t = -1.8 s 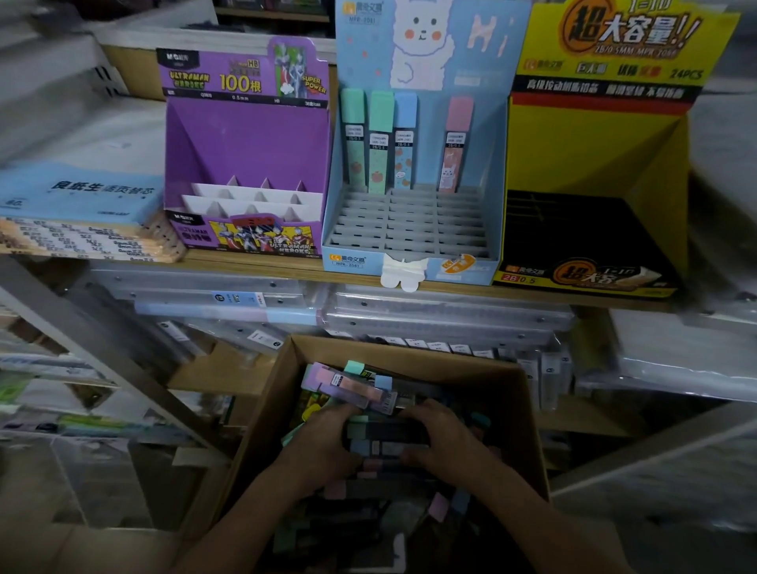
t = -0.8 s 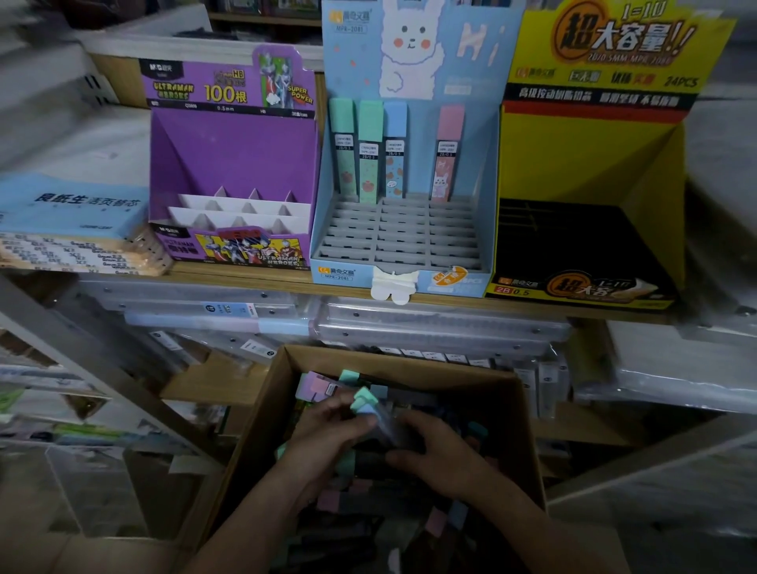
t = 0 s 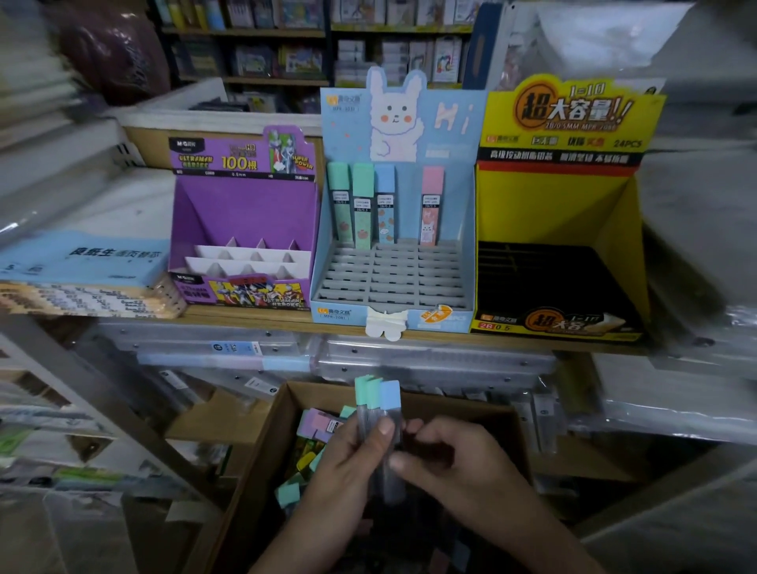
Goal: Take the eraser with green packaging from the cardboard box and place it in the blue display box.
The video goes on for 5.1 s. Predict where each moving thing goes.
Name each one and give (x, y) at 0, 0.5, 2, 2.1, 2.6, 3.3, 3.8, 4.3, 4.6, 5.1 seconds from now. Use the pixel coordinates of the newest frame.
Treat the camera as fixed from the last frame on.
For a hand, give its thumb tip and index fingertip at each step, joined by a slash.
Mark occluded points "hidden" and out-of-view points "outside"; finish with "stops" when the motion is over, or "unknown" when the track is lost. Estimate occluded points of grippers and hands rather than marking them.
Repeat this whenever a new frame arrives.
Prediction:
blue-capped eraser case: (392, 436) (393, 384) (409, 203) (409, 202) (406, 204) hidden hidden (407, 208) stops
green eraser case: (376, 428) (381, 377) (341, 253) (342, 251) (347, 255) (362, 244) (363, 243) (355, 193) (340, 192) (339, 205)
green eraser case: (363, 424) (363, 375) (319, 247) (320, 245) (325, 246) (328, 241) (305, 247) (235, 246) (234, 251) (239, 229)
left hand: (391, 416)/(407, 407) (398, 366)/(413, 370) (341, 239)/(364, 233) (342, 238)/(364, 233) (343, 236)/(368, 233) (378, 243)/(376, 224) (316, 234)/(349, 233) (259, 236)/(285, 245) (221, 235)/(264, 224) (236, 222)/(269, 213)
right hand: (392, 458)/(402, 459) (393, 337)/(421, 387) (414, 170)/(411, 152) (414, 172)/(412, 157) (418, 177)/(418, 178) (367, 170)/(380, 201) (373, 179)/(378, 191) (358, 135)/(357, 136) (343, 152)/(337, 142) (339, 165)/(334, 157)

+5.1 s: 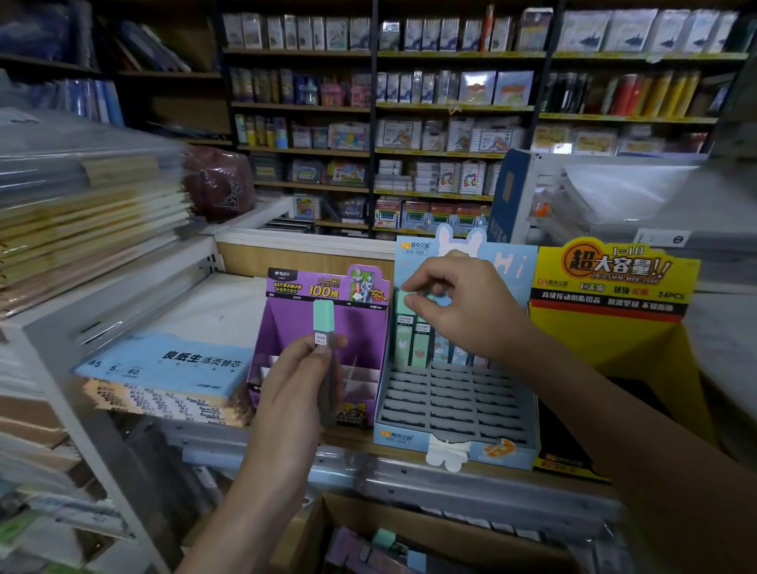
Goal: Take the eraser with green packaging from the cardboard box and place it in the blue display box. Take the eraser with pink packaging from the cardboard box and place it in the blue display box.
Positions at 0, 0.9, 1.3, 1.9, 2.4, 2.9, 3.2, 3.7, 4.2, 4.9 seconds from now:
green eraser case: (324, 355) (401, 324) (415, 335) (416, 341) (419, 343) stops
wide purple case: hidden hidden hidden hidden hidden (413, 559) (413, 559) (377, 563) (369, 564) outside
left hand: (322, 349)/(351, 343) (400, 330)/(399, 328) (413, 338)/(406, 339) (413, 336)/(395, 335) (409, 343)/(397, 346) (418, 351)/(415, 351) (450, 424)/(453, 429) (371, 572)/outside outside outside
right hand: (409, 299)/(407, 294) (558, 389)/(558, 386) (593, 441)/(607, 466) (594, 434)/(604, 461) (609, 433)/(601, 455) (596, 430)/(595, 444) (596, 475)/(586, 490) (431, 570)/(421, 566) (386, 564)/outside outside

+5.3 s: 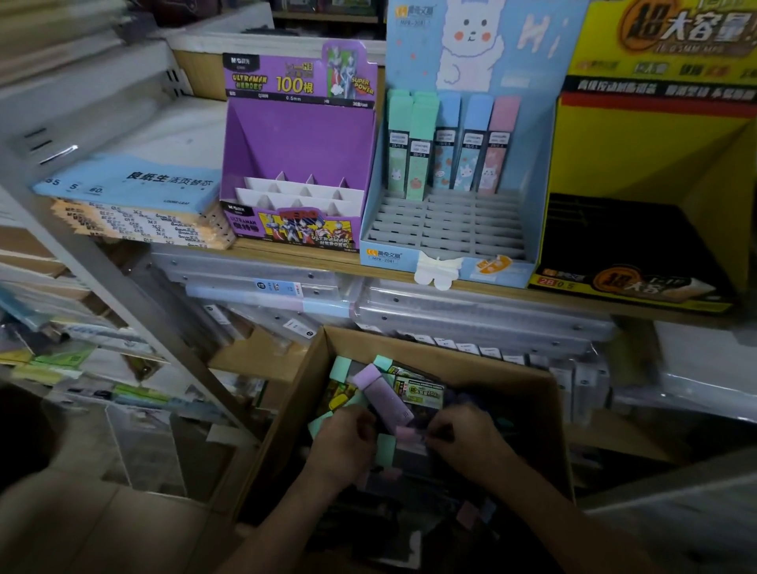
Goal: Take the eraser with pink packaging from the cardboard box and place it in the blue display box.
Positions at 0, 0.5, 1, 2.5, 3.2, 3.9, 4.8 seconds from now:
pink eraser case: hidden hidden hidden (463, 436) (367, 380) (422, 197) (539, 127)
pink eraser case: hidden hidden hidden (450, 439) (335, 366) (273, 228) (440, 180)
pink eraser case: hidden hidden hidden (428, 420) (316, 344) (247, 203) (419, 167)
left hand: (370, 429)/(376, 428) (378, 497)/(380, 449) (379, 486)/(377, 454) (451, 417)/(453, 417) (338, 341)/(350, 332) (277, 189)/(298, 226) (440, 160)/(451, 189)
right hand: (428, 435)/(429, 435) (414, 485)/(422, 472) (408, 507)/(418, 478) (440, 459)/(431, 410) (368, 361)/(356, 345) (444, 158)/(437, 161) (554, 83)/(555, 82)

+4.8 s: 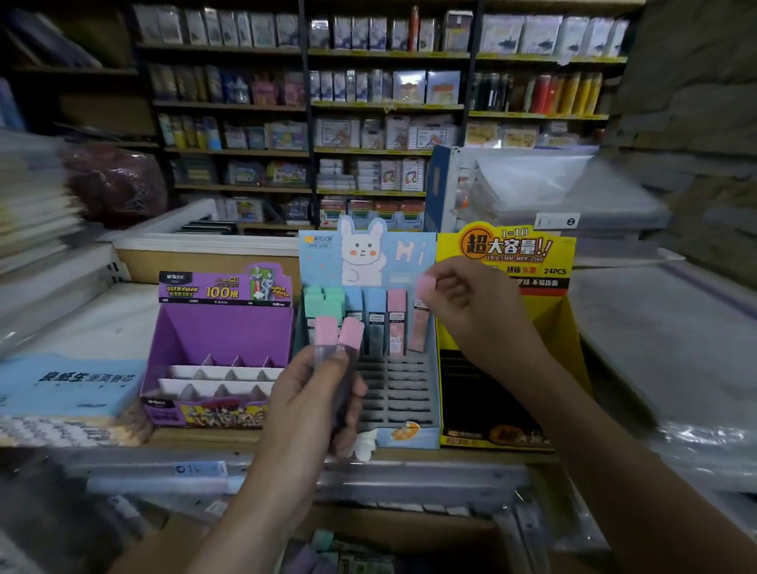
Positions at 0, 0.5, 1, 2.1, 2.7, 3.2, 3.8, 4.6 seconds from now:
pink eraser case: (344, 369) (353, 371) (361, 362) (413, 320) (419, 321) (420, 325) (417, 330) (417, 330)
pink eraser case: (325, 361) (337, 362) (343, 346) (332, 339) (335, 338) (335, 338) (339, 336) (383, 326)
left hand: (343, 351)/(353, 377) (354, 353)/(367, 369) (359, 340)/(380, 349) (330, 327)/(360, 323) (340, 332)/(356, 348) (339, 331)/(359, 336) (338, 325)/(361, 337) (382, 320)/(391, 317)
right hand: (423, 286)/(424, 285) (424, 298)/(421, 283) (422, 296)/(416, 287) (432, 280)/(430, 275) (429, 292)/(428, 286) (428, 296)/(423, 286) (425, 308)/(416, 294) (509, 406)/(518, 432)

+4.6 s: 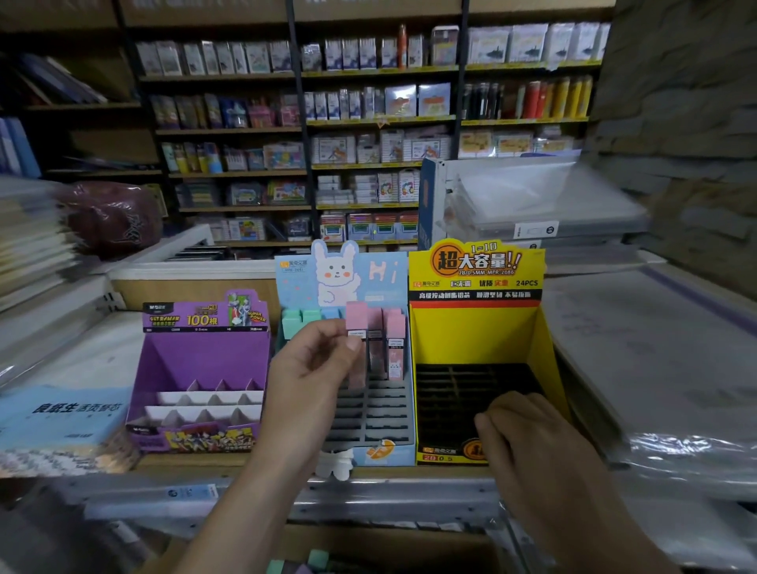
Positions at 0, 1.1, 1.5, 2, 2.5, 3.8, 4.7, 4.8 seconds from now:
pink eraser case: (356, 346) (376, 346) (376, 347) (370, 351) stops
left hand: (353, 341)/(361, 337) (367, 340)/(367, 358) (369, 342)/(365, 357) (343, 445)/(344, 451) outside outside outside outside
right hand: (481, 420)/(490, 447) (488, 426)/(495, 453) (485, 428)/(496, 455) (477, 469)/(469, 487) outside outside outside outside

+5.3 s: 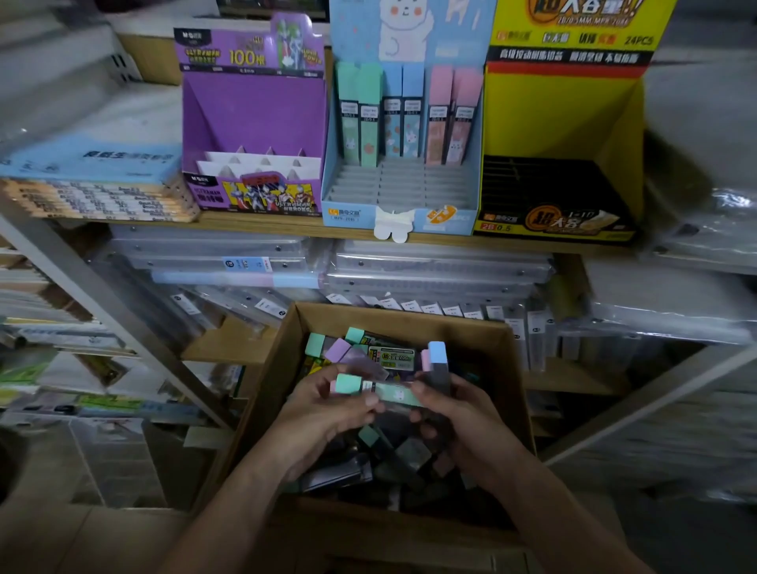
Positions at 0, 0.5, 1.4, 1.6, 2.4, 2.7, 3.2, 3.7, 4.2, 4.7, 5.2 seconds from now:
blue-capped eraser case: (440, 381) (426, 376) (399, 248) (403, 180) (427, 24) (406, 1) (392, 40) (380, 50) (383, 71) (380, 72) hidden
green eraser case: (378, 391) (359, 356) (344, 234) (343, 190) (323, 65) (324, 54) (307, 60) (305, 52) (310, 54) (309, 52) (335, 51)
pink eraser case: (354, 376) (339, 332) (329, 212) (331, 163) (319, 25) (318, 18) (301, 27) (298, 17) (303, 19) (301, 17) (320, 32)
pink eraser case: (426, 373) (411, 365) (390, 261) (392, 205) (353, 101) (353, 91) (337, 96) (336, 87) (340, 89) (340, 88) (360, 93)
left hand: (376, 403)/(372, 381) (383, 337)/(401, 356) (387, 251)/(381, 247) (399, 200)/(385, 211) (360, 61)/(361, 83) (351, 60)/(364, 67) (333, 59)/(345, 61) (329, 50)/(342, 50) (335, 49)/(346, 51) (340, 55)/(349, 62) (378, 75)/(372, 66)
right hand: (408, 387)/(406, 384) (396, 363)/(383, 357) (399, 239)/(389, 233) (392, 190)/(389, 182) (433, 47)/(415, 56) (416, 19)/(419, 55) (410, 52)/(413, 46) (409, 58)/(403, 47) (406, 75)/(395, 72) (408, 68)/(398, 51) (382, 40)/(377, 63)

